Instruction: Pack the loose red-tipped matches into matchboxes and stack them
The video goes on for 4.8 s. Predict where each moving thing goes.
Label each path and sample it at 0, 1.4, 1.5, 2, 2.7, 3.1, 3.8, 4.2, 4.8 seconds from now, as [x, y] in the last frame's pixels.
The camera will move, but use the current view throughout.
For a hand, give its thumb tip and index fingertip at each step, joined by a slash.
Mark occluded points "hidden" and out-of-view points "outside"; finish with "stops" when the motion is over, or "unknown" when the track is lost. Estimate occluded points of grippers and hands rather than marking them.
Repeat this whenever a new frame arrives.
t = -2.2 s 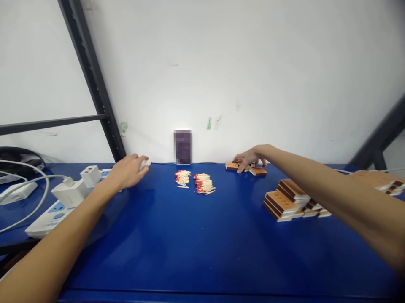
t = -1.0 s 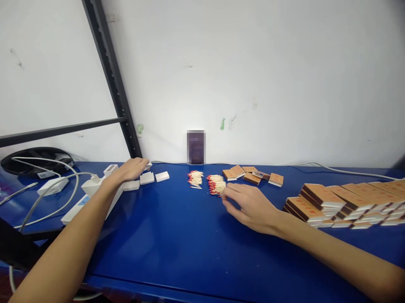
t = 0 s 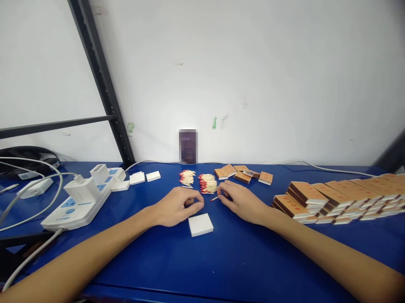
left hand: [204, 205]/[202, 208] [190, 185]/[184, 191] [191, 188]/[184, 192] [193, 201]/[190, 204] [199, 208]/[198, 206] [202, 206]/[201, 208] [202, 205]/[209, 205] [201, 205]/[202, 209] [196, 204]/[196, 202]
right hand: [220, 195]/[220, 198] [218, 198]/[215, 200] [218, 199]/[216, 201] [215, 198]/[216, 201] [217, 201]/[211, 202] [215, 201]/[215, 204] [216, 207]/[219, 211] [215, 221]/[217, 224] [211, 201]/[212, 204]

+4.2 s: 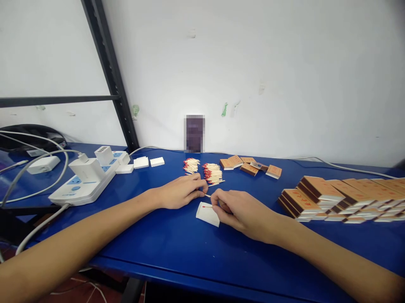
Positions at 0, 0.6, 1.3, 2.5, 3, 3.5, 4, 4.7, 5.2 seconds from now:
left hand: [204, 192]/[204, 196] [198, 191]/[199, 189] [203, 195]/[200, 195] [197, 194]/[202, 193] [201, 192]/[203, 193] [200, 188]/[206, 191] [199, 191]/[211, 195] [204, 190]/[212, 187] [205, 191]/[212, 190]
right hand: [217, 208]/[219, 212] [214, 189]/[214, 193] [214, 189]/[210, 195] [218, 193]/[210, 191] [218, 191]/[217, 195] [220, 187]/[217, 190] [224, 186]/[216, 184] [222, 187]/[211, 183] [222, 186]/[215, 185]

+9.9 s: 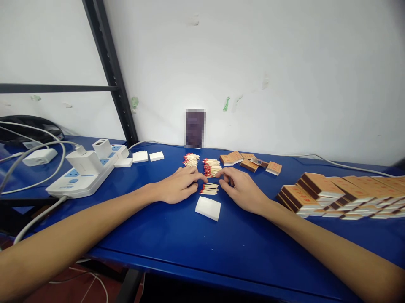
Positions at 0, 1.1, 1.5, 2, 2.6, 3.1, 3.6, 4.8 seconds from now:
left hand: [198, 184]/[207, 184] [200, 183]/[208, 178] [200, 185]/[209, 181] [200, 184]/[208, 178] [201, 185]/[208, 178] [208, 186]/[216, 177] [206, 186]/[213, 179] [205, 187]/[209, 180]

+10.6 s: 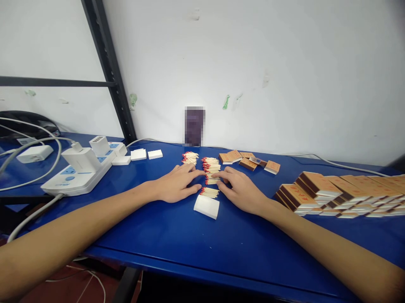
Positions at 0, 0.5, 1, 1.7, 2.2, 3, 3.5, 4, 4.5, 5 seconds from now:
left hand: [202, 185]/[208, 176] [202, 186]/[208, 177] [202, 186]/[208, 177] [202, 186]/[208, 178] [202, 186]/[208, 178] [202, 186]/[208, 177] [202, 186]/[208, 177] [202, 186]/[208, 176] [202, 187]/[207, 177] [203, 187]/[207, 185]
right hand: [218, 180]/[211, 177] [219, 180]/[210, 178] [216, 184]/[210, 186] [217, 182]/[210, 184] [217, 181]/[210, 182] [216, 182]/[210, 180] [216, 182]/[211, 180] [216, 182]/[210, 177] [216, 182]/[211, 178] [216, 182]/[212, 179]

